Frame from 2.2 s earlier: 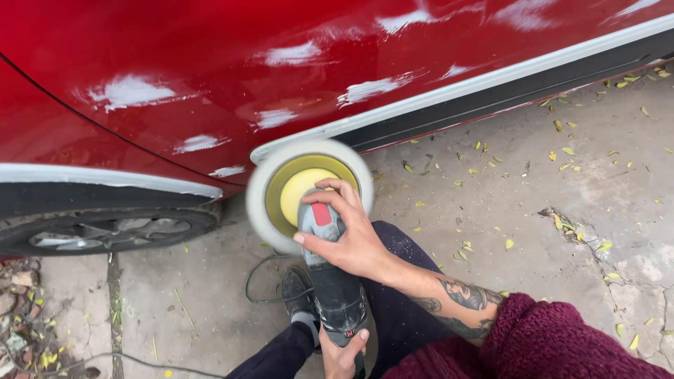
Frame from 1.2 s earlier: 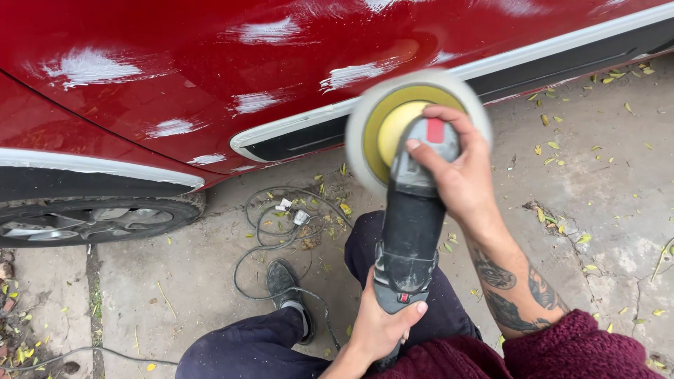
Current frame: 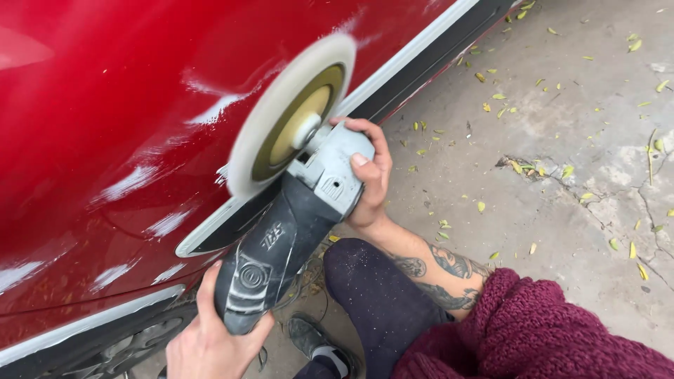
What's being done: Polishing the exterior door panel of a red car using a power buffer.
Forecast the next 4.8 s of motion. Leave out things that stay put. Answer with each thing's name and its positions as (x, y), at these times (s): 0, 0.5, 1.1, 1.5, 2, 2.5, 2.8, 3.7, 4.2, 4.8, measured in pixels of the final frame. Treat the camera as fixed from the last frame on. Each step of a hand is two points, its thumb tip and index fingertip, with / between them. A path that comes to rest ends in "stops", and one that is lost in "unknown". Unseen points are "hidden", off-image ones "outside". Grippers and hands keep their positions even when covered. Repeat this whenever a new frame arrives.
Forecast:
power buffer with yellow and white pad: (303, 181) (320, 185) (195, 278) (218, 267) (184, 311) (235, 258) (183, 317) (188, 361) (190, 374) (168, 345)
left hand: (268, 308)/(208, 254) (276, 306)/(228, 250) outside/(109, 360) outside/(121, 347) outside outside/(133, 329) outside unknown
right hand: (359, 158)/(346, 119) (377, 163)/(363, 123) (251, 262)/(235, 217) (272, 248)/(257, 200) (228, 288)/(219, 245) (288, 250)/(274, 200) (224, 299)/(213, 255) (227, 253)/(179, 244) (272, 232)/(228, 214) (165, 373)/(163, 314)

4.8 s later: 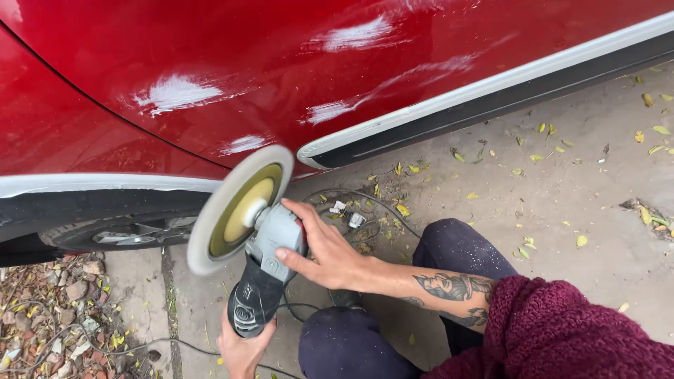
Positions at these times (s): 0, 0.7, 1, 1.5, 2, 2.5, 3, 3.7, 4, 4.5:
power buffer with yellow and white pad: (261, 237) (300, 235) (271, 233) (242, 235) (327, 233) (363, 221) (318, 222) (355, 227) (362, 222) (336, 226)
left hand: (271, 317)/(230, 297) (312, 308)/(280, 283) (272, 309)/(234, 282) (246, 304)/(203, 282) (341, 298)/(310, 278) (376, 290)/(352, 267) (331, 287)/(295, 265) (365, 291)/(343, 270) (370, 292)/(352, 269) (367, 298)/(350, 280)
right hand: (280, 257)/(288, 202) (309, 248)/(308, 208) (287, 246)/(289, 201) (269, 251)/(267, 202) (337, 237)/(331, 200) (365, 221)/(364, 190) (326, 243)/(318, 202) (357, 225)/(356, 194) (359, 222)/(364, 193) (324, 232)/(328, 201)

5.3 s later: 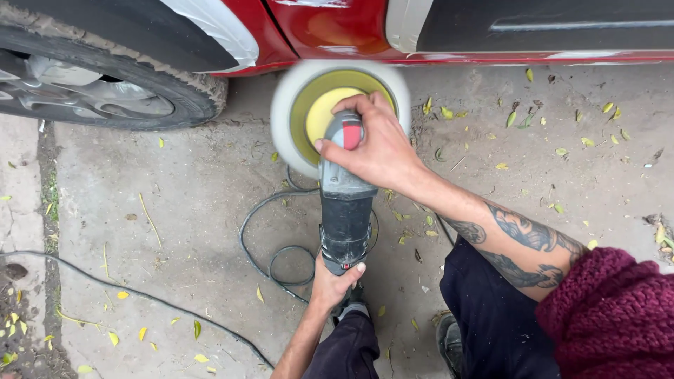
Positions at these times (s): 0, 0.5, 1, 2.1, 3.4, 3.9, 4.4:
power buffer with yellow and white pad: (343, 158) (341, 155) (395, 153) (391, 153) (328, 140) (336, 146) (321, 134)
left hand: (363, 265)/(356, 251) (369, 265)/(362, 257) (393, 265)/(379, 238) (384, 257)/(366, 225) (311, 237)/(276, 196) (330, 242)/(308, 214) (308, 232)/(271, 196)
right hand: (323, 146)/(343, 109) (317, 142)/(335, 107) (391, 134)/(405, 106) (394, 135)/(404, 108) (358, 159)/(357, 100) (349, 147)/(350, 111) (351, 170)/(352, 99)

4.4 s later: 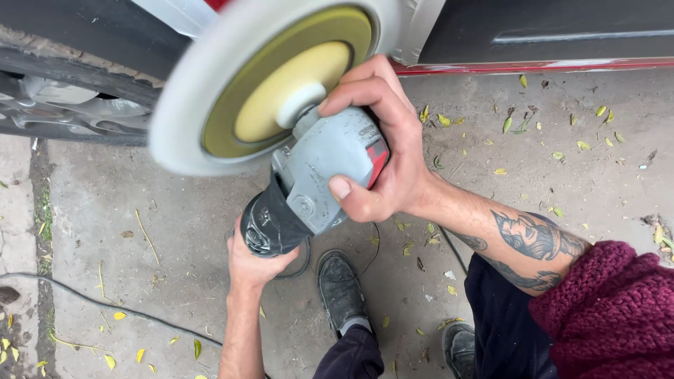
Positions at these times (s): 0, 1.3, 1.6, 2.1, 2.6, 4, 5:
power buffer with yellow and white pad: (307, 142) (334, 162) (327, 154) (307, 151) (311, 147) (299, 155) (316, 158)
left hand: (298, 240)/(261, 204) (322, 260)/(290, 227) (316, 255)/(282, 221) (313, 253)/(285, 225) (321, 254)/(292, 220) (337, 255)/(314, 230) (333, 256)/(308, 225)
right hand: (335, 180)/(335, 109) (367, 165)/(358, 123) (359, 166)/(352, 118) (322, 167)/(317, 119) (322, 162)/(316, 128) (296, 152)/(290, 131) (325, 156)/(322, 135)

